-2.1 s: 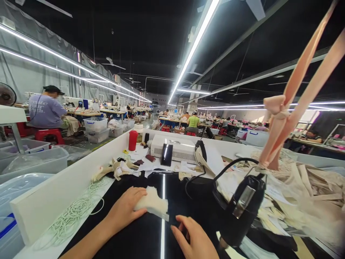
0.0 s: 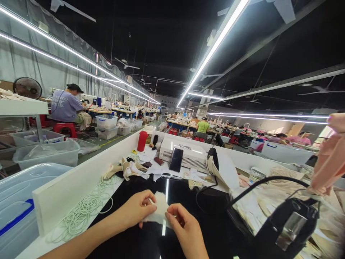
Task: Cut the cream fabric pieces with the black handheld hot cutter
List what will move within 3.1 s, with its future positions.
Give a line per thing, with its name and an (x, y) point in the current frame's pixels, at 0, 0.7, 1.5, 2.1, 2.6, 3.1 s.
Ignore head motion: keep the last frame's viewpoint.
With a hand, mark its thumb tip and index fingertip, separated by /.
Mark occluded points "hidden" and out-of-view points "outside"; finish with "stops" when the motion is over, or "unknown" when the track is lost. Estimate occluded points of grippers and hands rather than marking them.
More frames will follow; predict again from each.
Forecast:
left hand: (159, 208)/(155, 205) (157, 202)/(156, 194) (157, 197)/(156, 189) (177, 245)/(178, 255) outside outside
right hand: (166, 213)/(167, 218) (167, 204)/(165, 208) (170, 200)/(167, 203) unknown

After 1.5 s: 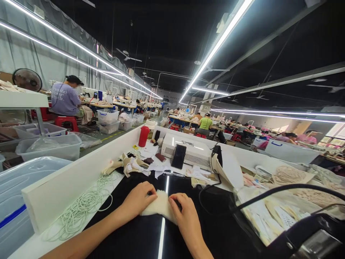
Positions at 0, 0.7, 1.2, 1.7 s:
left hand: (158, 195)/(157, 186) (179, 248)/(180, 257) outside outside

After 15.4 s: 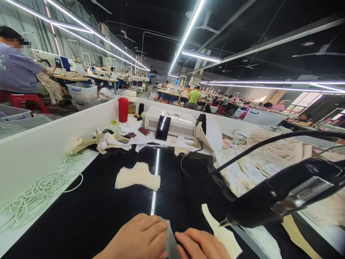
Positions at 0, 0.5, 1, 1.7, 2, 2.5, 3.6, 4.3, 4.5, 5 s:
black handheld hot cutter: (286, 191) (283, 194) (230, 189) (218, 189) (212, 187) (207, 184) (278, 237) (286, 248) (292, 250) (245, 227)
thin cream fabric piece: (168, 241) (170, 244) (170, 243) (172, 246) (170, 245) (170, 244) (171, 249) (172, 251) (172, 251) (158, 244)
sheer white fabric piece: (171, 241) (172, 245) (173, 245) (174, 247) (172, 246) (173, 246) (175, 250) (175, 252) (175, 253) (160, 244)
left hand: (170, 249)/(168, 236) outside/(167, 242) (167, 243)/(167, 241) (167, 245)/(166, 239) (166, 240)/(167, 238) (167, 242)/(167, 238) outside/(172, 245) outside/(173, 246) outside/(174, 247) (143, 220)/(156, 219)

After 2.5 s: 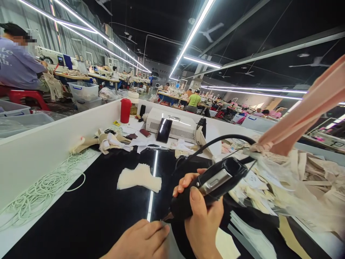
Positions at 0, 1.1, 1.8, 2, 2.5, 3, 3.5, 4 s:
black handheld hot cutter: (209, 188) (276, 240) (284, 250) (289, 252) (246, 229) (195, 204) (191, 200) (187, 209)
thin cream fabric piece: (171, 246) (172, 251) (173, 253) (173, 253) (160, 246) (148, 242) (144, 245) (141, 247)
sheer white fabric piece: (174, 248) (175, 252) (176, 254) (176, 254) (162, 245) (151, 243) (146, 245) (144, 248)
left hand: (168, 244)/(168, 240) outside/(172, 247) outside/(174, 248) outside/(175, 249) (146, 222)/(158, 221) (132, 246)/(141, 234) (133, 223)/(140, 224) (129, 223)/(140, 226)
right hand: (193, 182)/(199, 174) (252, 229)/(250, 211) (257, 239)/(252, 219) (264, 244)/(255, 219) (220, 223)/(227, 203) (171, 199)/(183, 183) (166, 199)/(175, 184) (161, 207)/(172, 191)

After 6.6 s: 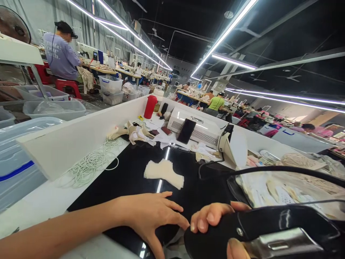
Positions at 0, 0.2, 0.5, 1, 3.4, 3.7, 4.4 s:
black handheld hot cutter: hidden (284, 234) (298, 232) (282, 224) hidden hidden (295, 240)
thin cream fabric piece: (174, 246) (176, 243) (181, 233) (179, 231) (180, 238) (187, 234) (187, 228)
sheer white fabric piece: (175, 248) (178, 244) (183, 234) (181, 231) (181, 238) (189, 235) (189, 229)
left hand: outside/(198, 235) outside/(186, 242) (165, 230)/(164, 230) (174, 231)/(185, 221) outside/(194, 233) (177, 242)/(189, 234) (174, 234)/(184, 246)

